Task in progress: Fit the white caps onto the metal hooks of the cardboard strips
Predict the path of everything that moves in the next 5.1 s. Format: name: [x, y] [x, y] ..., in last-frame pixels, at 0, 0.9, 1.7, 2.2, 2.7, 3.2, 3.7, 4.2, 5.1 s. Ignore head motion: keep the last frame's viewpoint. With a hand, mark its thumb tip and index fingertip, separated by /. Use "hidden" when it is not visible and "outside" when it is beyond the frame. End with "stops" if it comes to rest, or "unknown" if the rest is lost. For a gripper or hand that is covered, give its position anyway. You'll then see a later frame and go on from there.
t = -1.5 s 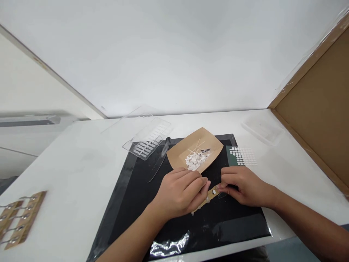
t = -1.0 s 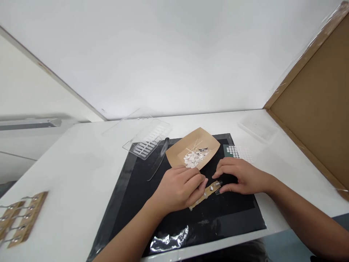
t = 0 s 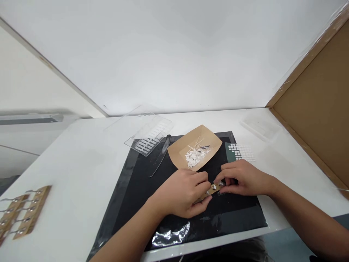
tan strip with metal pegs: [208, 192] [209, 192] [210, 191] [213, 188] [215, 186] [213, 183] [212, 184] [210, 191] [210, 191]
small metal peg: [214, 187] [214, 187] [214, 187] [215, 186] [215, 185] [212, 181] [215, 175] [216, 177] [218, 178]
left hand: [210, 196]/[208, 193] [215, 222]/[206, 192] [218, 199]/[208, 188] [218, 187]/[210, 187] [216, 185]/[209, 189] [215, 183]/[207, 188] [216, 181]/[212, 179] [218, 180]/[215, 180] [214, 180]/[219, 180]
right hand: [221, 192]/[216, 186] [222, 202]/[220, 185] [226, 191]/[227, 182] [228, 186]/[228, 185] [228, 193]/[227, 184] [226, 195]/[226, 185] [231, 178]/[227, 166] [216, 181]/[213, 176] [218, 183]/[218, 181]

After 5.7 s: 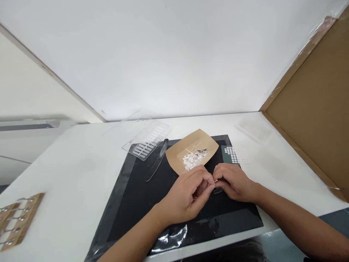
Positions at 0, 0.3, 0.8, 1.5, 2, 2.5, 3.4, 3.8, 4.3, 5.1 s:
small metal peg: [216, 181] [215, 180] [212, 177] [209, 181] [209, 179] [210, 180] [209, 183] [208, 183] [208, 182] [210, 181]
left hand: [212, 186]/[212, 189] [210, 180]/[211, 183] [207, 180]/[212, 177] [205, 181]/[202, 187] [211, 182]/[206, 184] [212, 184]/[208, 183] [211, 192]/[206, 187] [207, 188]/[203, 189] [209, 187]/[206, 186] [210, 187]/[207, 185]
right hand: [214, 185]/[215, 186] [213, 186]/[214, 184] [213, 181]/[212, 181] [209, 182]/[211, 185] [211, 180]/[212, 188] stops

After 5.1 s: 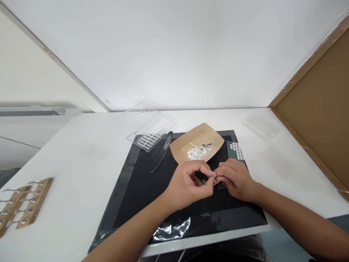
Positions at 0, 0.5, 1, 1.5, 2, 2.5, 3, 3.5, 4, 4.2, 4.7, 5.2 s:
tan strip with metal pegs: [215, 183] [215, 183] [215, 183] [215, 183] [215, 183] [215, 183] [215, 183] [215, 183] [215, 183] [215, 183] [215, 183] [206, 184]
left hand: [215, 182]/[212, 180] [211, 178]/[211, 178] [211, 178]/[213, 177] [210, 178]/[209, 183] [207, 180]/[204, 182] [212, 185]/[204, 181] [218, 182]/[205, 180] [214, 177]/[206, 177] [182, 146]/[185, 147] [180, 145]/[185, 143] [211, 180]/[210, 173] [216, 202]/[208, 181]
right hand: [218, 177]/[215, 180] [217, 175]/[215, 177] [218, 172]/[217, 175] [217, 173]/[217, 177] [216, 173]/[213, 177] [214, 172]/[210, 175] [215, 172]/[211, 173] [215, 171]/[211, 172] [215, 172]/[208, 170] [216, 170]/[210, 168] [217, 171]/[217, 172] [214, 179]/[213, 181]

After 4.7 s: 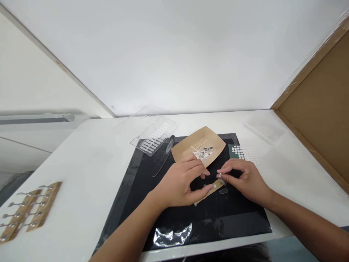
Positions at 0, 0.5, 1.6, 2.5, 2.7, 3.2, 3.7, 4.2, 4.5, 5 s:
black nail file: [165, 156] [165, 156] [165, 156] [165, 156] [165, 156] [165, 156] [165, 156] [165, 156] [165, 156] [166, 148]
small metal peg: [219, 175] [215, 186] [215, 185] [216, 185] [216, 185] [216, 186] [213, 187] stops
clear nail tip: [224, 191] hidden hidden hidden hidden hidden hidden hidden [225, 189] [225, 168]
left hand: [212, 185]/[211, 178] [218, 207]/[210, 186] [212, 191]/[207, 191] [206, 192]/[208, 193] [208, 191]/[209, 193] [211, 195]/[209, 189] [211, 196]/[208, 189] [211, 177]/[201, 174] [163, 155]/[161, 156] [164, 160]/[161, 164]
right hand: [218, 175]/[218, 176] [216, 184]/[215, 185] [217, 190]/[209, 169] [217, 189]/[209, 175] [217, 189]/[209, 175] [216, 187]/[209, 175] [221, 197]/[215, 177] [224, 192]/[220, 179] [230, 189]/[223, 179] [230, 169]/[229, 175]

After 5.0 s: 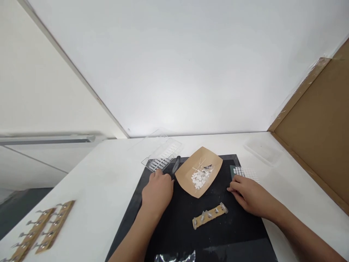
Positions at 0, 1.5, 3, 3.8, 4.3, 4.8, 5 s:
black nail file: [174, 168] [196, 161] [198, 164] [198, 164] [199, 165] [199, 165] [202, 165]
clear nail tip: [228, 189] [200, 161] [200, 159] [201, 161] [200, 164] [199, 165] [203, 155]
left hand: [172, 180]/[168, 184] [191, 171]/[192, 174] [194, 173]/[193, 176] [194, 175]/[192, 179] [195, 176]/[192, 182] stops
right hand: [233, 191]/[233, 197] [203, 161]/[206, 168] [203, 159]/[206, 167] [203, 159]/[206, 166] [202, 161]/[206, 167] [202, 161]/[206, 168] [204, 157]/[208, 164]

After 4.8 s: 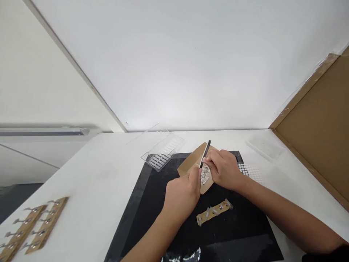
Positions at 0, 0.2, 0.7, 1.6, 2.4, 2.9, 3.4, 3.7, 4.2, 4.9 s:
black nail file: [202, 161] [205, 160] [180, 153] hidden hidden hidden hidden hidden [177, 182] [177, 182]
clear nail tip: [203, 160] [207, 150] [212, 159] [221, 185] [224, 191] [220, 191] [221, 199] stops
left hand: [198, 172]/[195, 180] [200, 172]/[197, 179] [177, 160]/[175, 166] [221, 187]/[226, 182] [224, 192]/[223, 191] [224, 195]/[221, 198] [218, 195]/[217, 193] [216, 192]/[209, 204] [217, 195]/[212, 203] [223, 205]/[219, 210]
right hand: [207, 157]/[210, 164] [209, 152]/[213, 160] [213, 159]/[219, 165] [224, 187]/[234, 201] [219, 193]/[227, 185] [217, 202]/[222, 192] [220, 221]/[225, 200] [220, 221]/[223, 200] [220, 221]/[224, 200] [220, 223]/[221, 203]

